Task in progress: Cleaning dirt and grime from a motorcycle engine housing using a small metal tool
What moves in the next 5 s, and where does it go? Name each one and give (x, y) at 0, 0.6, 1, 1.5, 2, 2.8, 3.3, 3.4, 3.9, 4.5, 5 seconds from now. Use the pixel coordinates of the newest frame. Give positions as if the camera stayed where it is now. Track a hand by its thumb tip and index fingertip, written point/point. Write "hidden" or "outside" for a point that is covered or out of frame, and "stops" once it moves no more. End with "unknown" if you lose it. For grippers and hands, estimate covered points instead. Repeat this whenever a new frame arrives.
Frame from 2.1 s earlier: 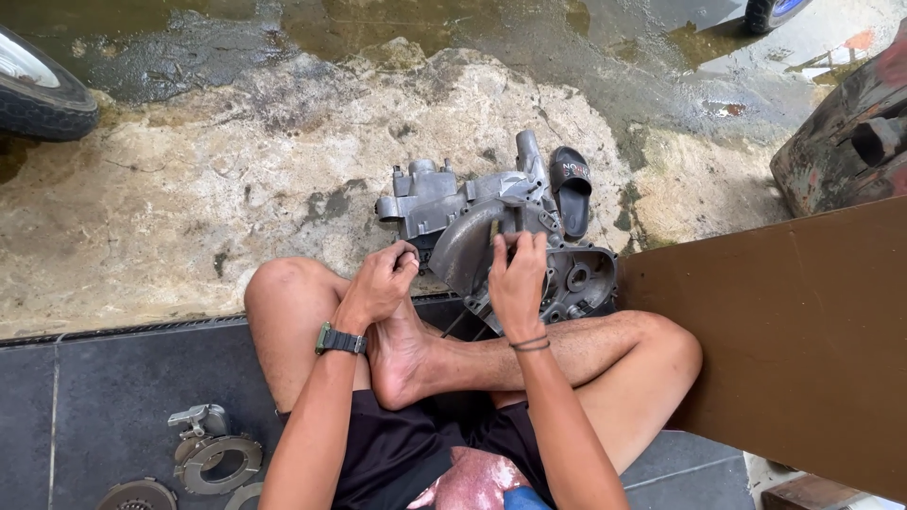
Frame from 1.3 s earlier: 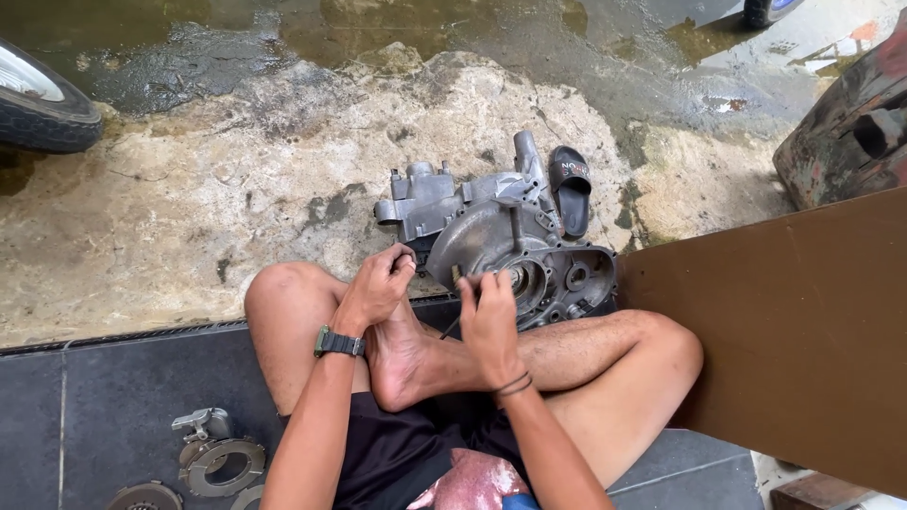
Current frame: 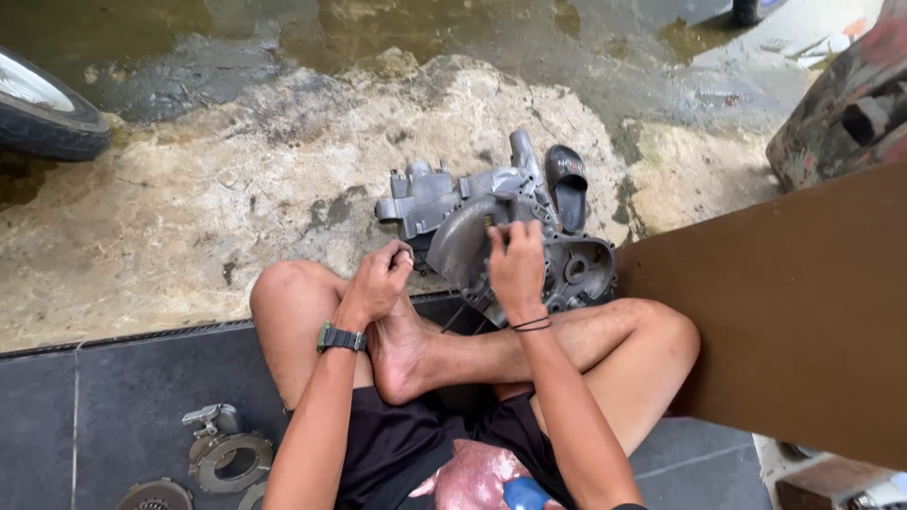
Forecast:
small wire brush: (490, 224) (505, 217) (498, 225) (491, 221) (479, 241) (468, 269) (476, 244) (489, 218) (491, 229) (448, 285) (448, 285)
right hand: (488, 229)/(501, 238) (498, 224)/(509, 233) (491, 228)/(502, 236) (489, 226)/(501, 232) (475, 239)/(489, 247) (461, 273)/(474, 276) (470, 250)/(481, 256) (486, 224)/(493, 233) (487, 234)/(495, 242) (444, 292)/(454, 300) (444, 292)/(455, 300)

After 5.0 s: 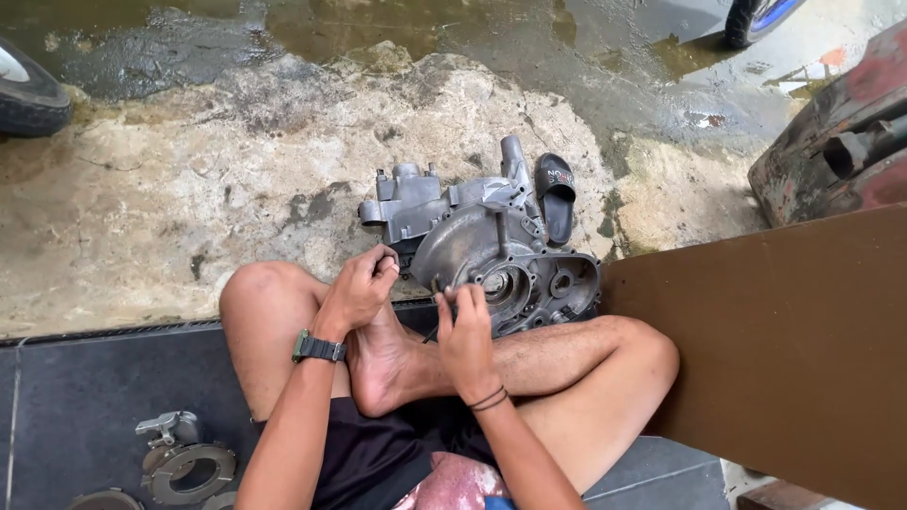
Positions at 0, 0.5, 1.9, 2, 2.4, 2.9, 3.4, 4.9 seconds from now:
small wire brush: (438, 288) (440, 289) (460, 272) (446, 292) (454, 277) (449, 271) (439, 286) (433, 282)
right hand: (434, 295)/(444, 304) (435, 298)/(446, 307) (454, 277)/(464, 287) (440, 300)/(451, 310) (447, 284)/(457, 292) (444, 276)/(453, 283) (436, 293)/(446, 298) (425, 292)/(438, 298)

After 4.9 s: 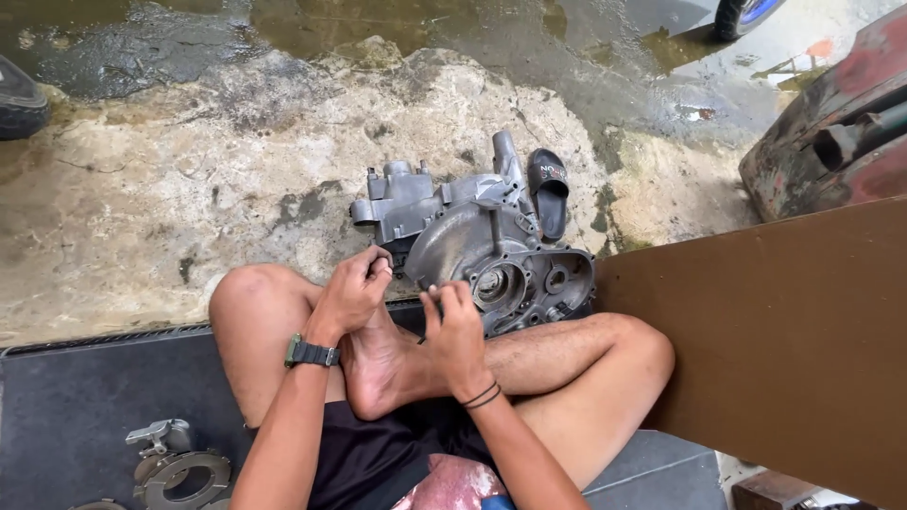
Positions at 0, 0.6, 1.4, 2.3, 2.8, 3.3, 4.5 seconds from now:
small wire brush: (427, 286) (441, 274) (438, 273) (474, 235) (458, 263) (435, 285) (485, 209)
right hand: (419, 296)/(431, 302) (438, 280)/(448, 285) (432, 276)/(444, 284) (468, 237)/(478, 242) (453, 261)/(466, 270) (429, 289)/(442, 291) (483, 214)/(492, 225)

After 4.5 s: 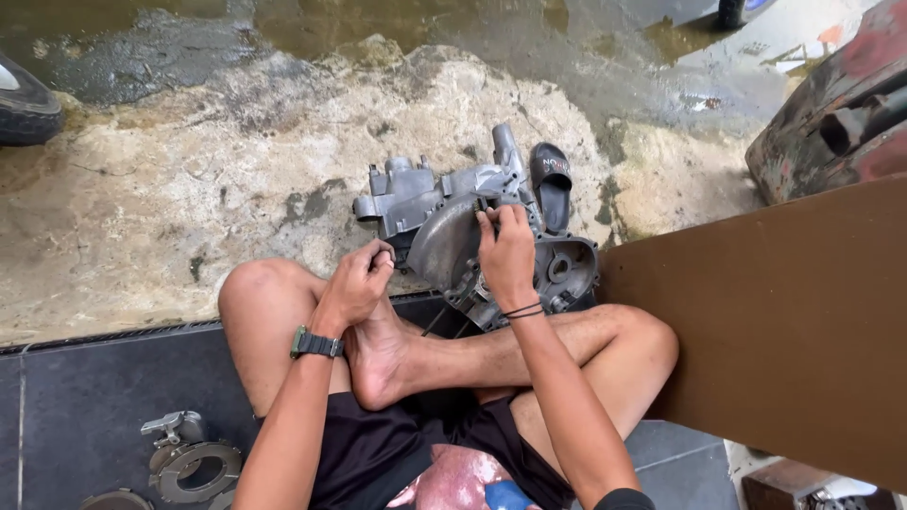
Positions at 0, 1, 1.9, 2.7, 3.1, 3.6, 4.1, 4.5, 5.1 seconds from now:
small wire brush: (483, 207) (482, 223) (478, 223) (420, 271) (477, 226) (442, 269) (445, 274) (434, 277) (451, 248)
left hand: (389, 266)/(395, 263) (390, 268)/(395, 262) (386, 268)/(391, 262) (386, 268)/(390, 261) (383, 269)/(387, 259) (381, 266)/(389, 259) (390, 264)/(387, 251) (385, 282)/(367, 251) (389, 284)/(384, 261)
right hand: (481, 211)/(490, 222) (477, 224)/(485, 230) (472, 225)/(482, 229) (418, 277)/(432, 283) (474, 229)/(482, 235) (438, 273)/(451, 277) (448, 281)/(460, 283) (437, 277)/(445, 278) (453, 258)/(465, 255)

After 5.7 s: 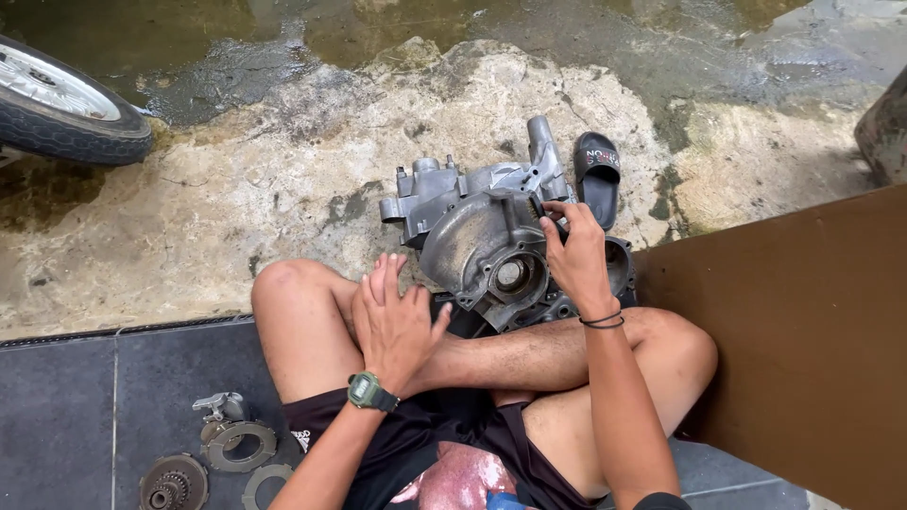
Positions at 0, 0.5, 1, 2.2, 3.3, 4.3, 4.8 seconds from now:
small wire brush: (547, 213) (551, 209) (545, 204) hidden hidden hidden (563, 232)
engine housing half with round cover: (517, 261) (524, 252) (529, 247) (533, 214) (542, 215) (538, 232) (536, 251)
engine housing half with mounting arm: (452, 191) (452, 191) (452, 191) (452, 191) (452, 191) (452, 191) (472, 184)
left hand: (447, 301)/(423, 295) (496, 323)/(458, 315) (488, 309)/(458, 305) (486, 249)/(474, 268) (493, 265)/(477, 257) (457, 247)/(450, 240) (464, 162)/(464, 155)
right hand: (547, 216)/(546, 202) (535, 234)/(559, 209) (531, 227)/(564, 209) (548, 214)/(572, 197) (575, 214)/(583, 188) (564, 237)/(578, 213) (553, 258)/(577, 236)

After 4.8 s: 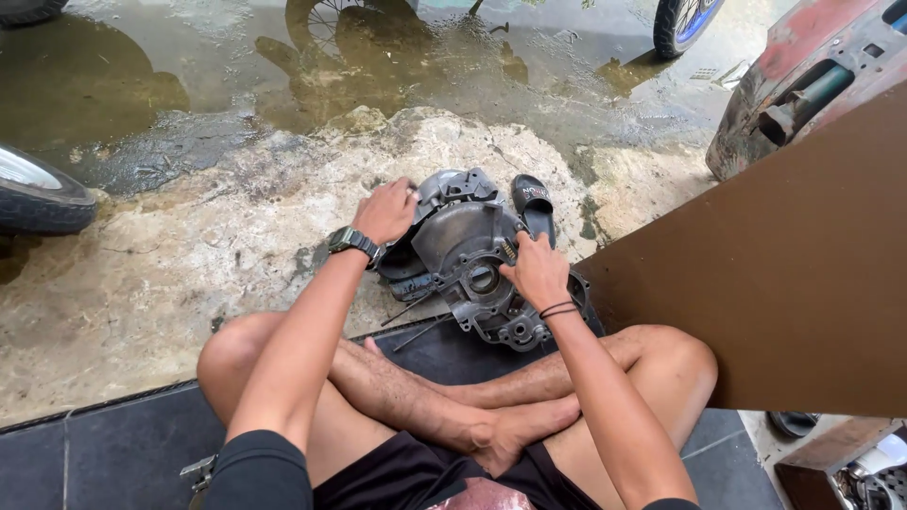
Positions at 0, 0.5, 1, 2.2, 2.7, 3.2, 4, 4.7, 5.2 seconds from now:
small wire brush: (509, 246) (506, 251) (520, 256) (514, 268) (520, 259) (546, 268) (534, 272) (555, 285) (539, 264)
engine housing half with round cover: (486, 271) (483, 270) (482, 270) (483, 281) (479, 284) (480, 283) (478, 284) (475, 301) (466, 299)
engine housing half with mounting arm: (425, 210) (423, 203) (425, 206) (431, 213) (423, 186) (434, 186) (456, 203) (466, 238) (466, 239)
left hand: (415, 194)/(413, 190) (436, 192)/(443, 187) (441, 192)/(448, 203) (444, 219)/(448, 194) (411, 226)/(407, 192) (432, 192)/(406, 171) (473, 227)/(444, 208) (458, 267)/(447, 239) (430, 241)/(433, 255)
right hand: (504, 270)/(521, 248) (500, 267)/(516, 249) (506, 272)/(526, 257) (500, 283)/(521, 267) (511, 263)/(524, 262) (520, 274)/(539, 270) (503, 297)/(528, 252) (533, 280)/(529, 266) (524, 271)/(521, 261)

